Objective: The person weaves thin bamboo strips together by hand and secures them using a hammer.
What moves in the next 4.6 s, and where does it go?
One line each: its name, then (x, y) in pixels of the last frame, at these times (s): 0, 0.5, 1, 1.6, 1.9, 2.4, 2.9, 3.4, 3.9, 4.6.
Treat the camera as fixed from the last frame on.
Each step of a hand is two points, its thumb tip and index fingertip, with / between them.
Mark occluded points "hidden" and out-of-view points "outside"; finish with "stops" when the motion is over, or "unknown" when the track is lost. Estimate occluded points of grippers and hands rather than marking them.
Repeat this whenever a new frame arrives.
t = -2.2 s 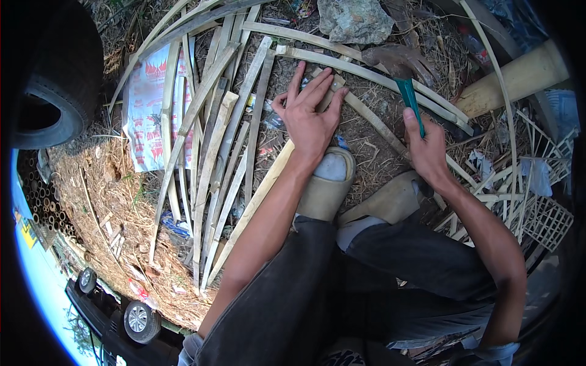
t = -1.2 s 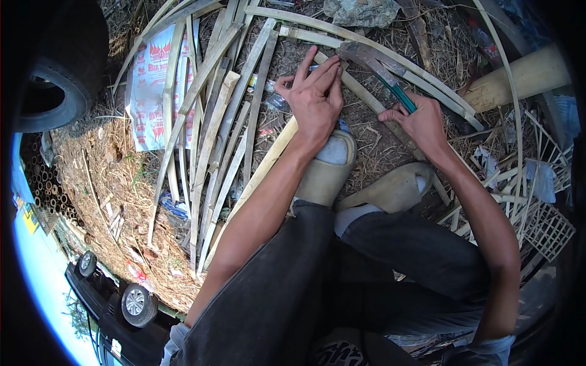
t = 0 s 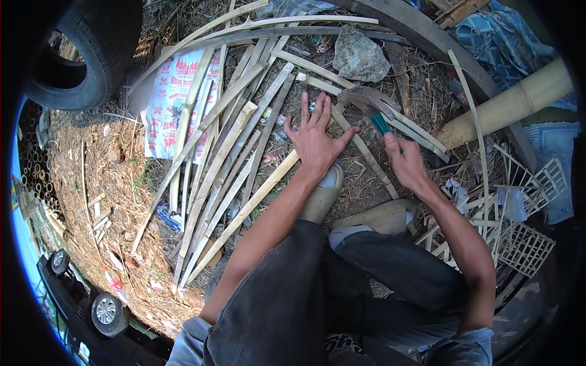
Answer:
claw hammer with green handle: (376, 117) (374, 133) (370, 135) (369, 119) (373, 119) (371, 124) (385, 147) (392, 129) (374, 137) (382, 154)
right hand: (384, 135)/(388, 153) (380, 146)/(386, 149) (379, 147)/(387, 153) (364, 145)/(379, 144) (363, 146)/(384, 144) (378, 141)/(381, 149) (388, 153)/(392, 151) (393, 147)/(392, 164) (381, 149)/(392, 167) (381, 159)/(385, 155)

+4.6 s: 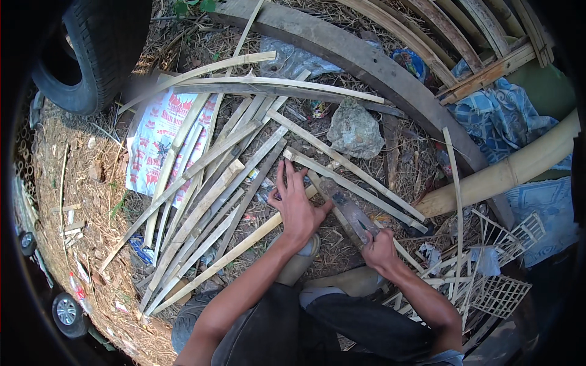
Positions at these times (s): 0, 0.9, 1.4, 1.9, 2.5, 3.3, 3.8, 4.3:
claw hammer with green handle: (359, 224) (371, 208) (357, 220) (381, 213) (370, 210) (365, 218) (369, 208) (355, 205)
right hand: (357, 231)/(361, 225) (365, 223)/(364, 222) (359, 231)/(361, 227) (378, 233)/(373, 233) (366, 228)/(366, 219) (363, 229)/(370, 226) (371, 222)/(369, 233) (361, 217)/(367, 227)

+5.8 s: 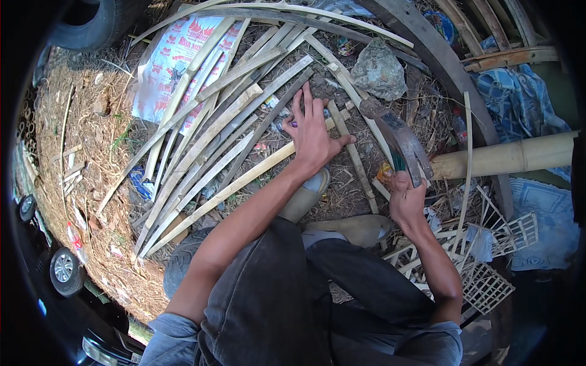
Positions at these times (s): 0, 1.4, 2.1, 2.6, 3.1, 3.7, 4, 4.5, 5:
claw hammer with green handle: (399, 154) (364, 160) (427, 186) (422, 198) (414, 202) (427, 212) (427, 212) (427, 212) (409, 205)
L-shaped frame of two joined bamboo strips: (355, 160) (357, 171) (357, 166) (362, 175) (357, 173) (363, 171) (365, 129) (359, 112) (349, 100)
left hand: (353, 142)/(324, 105) (349, 143)/(326, 108) (307, 153)/(307, 137) (354, 124)/(336, 136) (344, 138)/(338, 137) (354, 137)/(345, 141) (346, 88)/(342, 105) (309, 47)/(305, 60) (257, 53)/(244, 54)
right hand: (391, 171)/(390, 179) (371, 170)/(378, 174) (428, 192)/(425, 212) (416, 206)/(409, 223) (407, 209)/(403, 223) (368, 208)/(379, 195) (393, 180)/(397, 175) (408, 167)/(433, 160) (389, 196)/(406, 193)

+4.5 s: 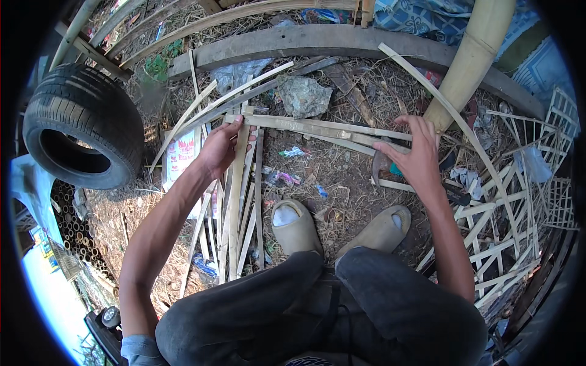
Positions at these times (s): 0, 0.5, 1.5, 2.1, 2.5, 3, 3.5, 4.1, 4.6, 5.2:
claw hammer with green handle: (403, 172) (414, 177) (452, 210) stops
L-shaped frame of two joined bamboo strips: (316, 130) (307, 126) (326, 124) (300, 125) (227, 103) (218, 80) (278, 85) (254, 93) (259, 97) (222, 70)
long thin bamboo strip: (462, 126) (462, 126) (475, 94) (367, 165) (366, 139) (431, 93) (427, 136) (401, 166) (369, 164) (372, 132)
left hand: (240, 117)/(249, 125) (219, 141)/(217, 144) (267, 236)/(266, 230) (257, 132)/(266, 117) (173, 126)/(178, 113) (169, 102)/(171, 92) (218, 100)/(227, 82) (202, 107)/(205, 91) (205, 109)/(209, 94) (176, 98)/(173, 78)
right hand: (379, 146)/(400, 122) (400, 179)/(414, 165) (482, 123)/(483, 122) (395, 209)/(402, 208) (390, 182)/(400, 183) (439, 126)/(438, 122) (432, 168)/(419, 174) (400, 199)/(400, 205) (377, 191)/(381, 182) (368, 146)/(369, 151)

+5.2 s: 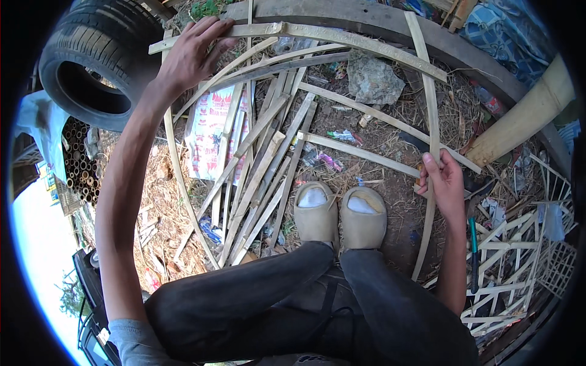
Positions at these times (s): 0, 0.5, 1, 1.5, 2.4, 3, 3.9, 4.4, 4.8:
L-shaped frame of two joined bamboo strips: (288, 29) (300, 58) (283, 114) (290, 142) (289, 142) (293, 143) (297, 142) (305, 137) (300, 129)
long thin bamboo strip: (434, 142) (412, 133) (395, 155) (386, 182) (382, 191) (382, 193) (398, 195) (412, 180) (415, 181)
long thin bamboo strip: (375, 158) (375, 158) (375, 158) (375, 158) (469, 107) (472, 122) stops
left hand: (230, 46)/(231, 23) (212, 116)/(204, 124) (178, 155)/(173, 163) (214, 200)/(207, 207) (204, 203)/(202, 212) (222, 197)/(196, 191) (383, 141)/(372, 138) (399, 148)/(387, 133) (391, 132)/(379, 115)
right hand: (425, 154)/(423, 159) (411, 117)/(403, 133) (398, 174)/(392, 186) (391, 206)/(397, 208) (475, 145)/(485, 132) (371, 169)/(381, 163) (393, 174)/(400, 176) (409, 168)/(415, 175) (411, 162)/(407, 157)

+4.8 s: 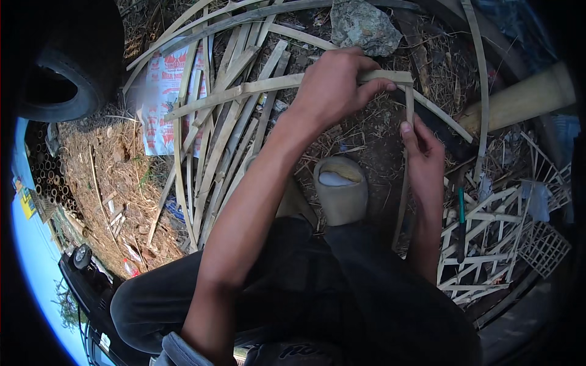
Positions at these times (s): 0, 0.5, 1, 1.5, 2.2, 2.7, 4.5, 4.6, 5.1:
L-shaped frame of two joined bamboo strips: (270, 84) (245, 80) (260, 95) (262, 91) (259, 91) (258, 91) hidden hidden (261, 41)
long thin bamboo strip: (408, 146) (363, 152) (385, 162) (388, 159) (442, 129) (396, 144) (472, 167) (467, 152) (391, 150)
left hand: (387, 89)/(369, 69) (355, 74)/(335, 60) (373, 104)/(357, 85) (376, 96)/(356, 76) (378, 85)/(356, 65) (370, 91)/(351, 73) unknown
right hand: (403, 124)/(397, 118) (361, 146)/(369, 138) (382, 161)/(391, 154) (381, 155)/(390, 146) (435, 128)/(446, 110) (390, 137)/(393, 123) (472, 35)/(468, 13) (472, 71)/(475, 53) (386, 132)/(385, 135)

